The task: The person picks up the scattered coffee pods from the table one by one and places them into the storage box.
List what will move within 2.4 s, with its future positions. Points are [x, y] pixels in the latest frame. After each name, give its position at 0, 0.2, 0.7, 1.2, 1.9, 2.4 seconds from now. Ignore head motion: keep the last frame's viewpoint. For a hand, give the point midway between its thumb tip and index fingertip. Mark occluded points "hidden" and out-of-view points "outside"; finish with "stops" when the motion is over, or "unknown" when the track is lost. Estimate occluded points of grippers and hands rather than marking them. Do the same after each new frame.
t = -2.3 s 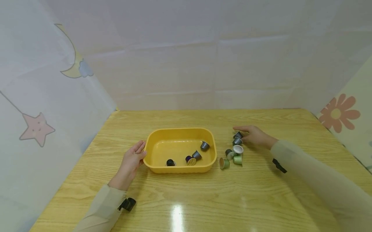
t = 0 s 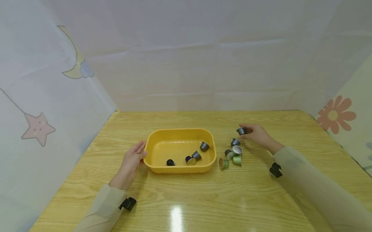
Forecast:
dark blue-gray coffee pod: [241, 131] [240, 130] [233, 128] [226, 125] [216, 124] [207, 123]
right hand: [243, 131] [242, 130] [235, 127] [228, 125] [218, 123] [210, 123]

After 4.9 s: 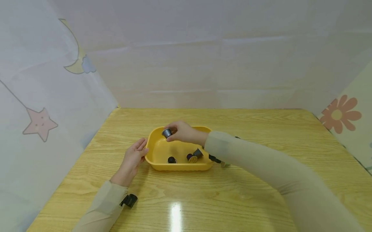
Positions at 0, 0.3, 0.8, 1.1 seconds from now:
dark blue-gray coffee pod: [167, 133] [165, 134] [164, 137] [164, 161]

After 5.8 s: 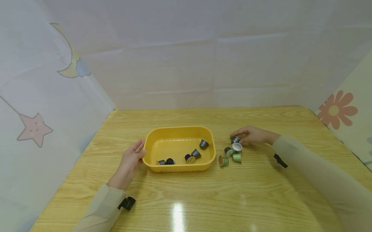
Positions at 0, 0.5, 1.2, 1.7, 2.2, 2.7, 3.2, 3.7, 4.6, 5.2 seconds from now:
dark blue-gray coffee pod: [235, 140] [236, 137] [241, 129] [237, 128] [234, 125] [227, 124] [215, 126] [203, 129] [191, 133] [186, 135]
right hand: [238, 140] [240, 136] [246, 128] [242, 126] [238, 124] [231, 123] [220, 125] [208, 128] [195, 133] [190, 135]

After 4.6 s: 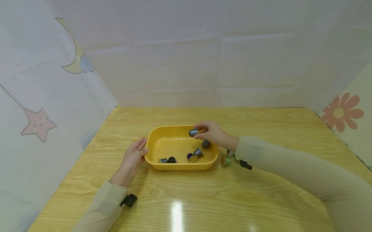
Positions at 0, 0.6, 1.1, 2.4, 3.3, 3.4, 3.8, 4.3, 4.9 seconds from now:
dark blue-gray coffee pod: [194, 132] [189, 134] [187, 139] stops
green coffee pod with silver lid: [239, 148] [239, 148] [239, 148] [239, 148] [239, 148] [239, 148] [239, 147] [240, 145] [238, 137]
right hand: [197, 132] [192, 134] [195, 133] [235, 134] [240, 143] [240, 145] [239, 148] [240, 145] [240, 136]

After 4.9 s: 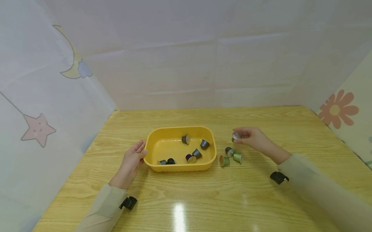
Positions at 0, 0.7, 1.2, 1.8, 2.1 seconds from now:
green coffee pod with silver lid: [235, 137] [222, 130] [210, 127] [203, 125] [198, 126]
right hand: [238, 135] [225, 128] [213, 125] [206, 124] [201, 124]

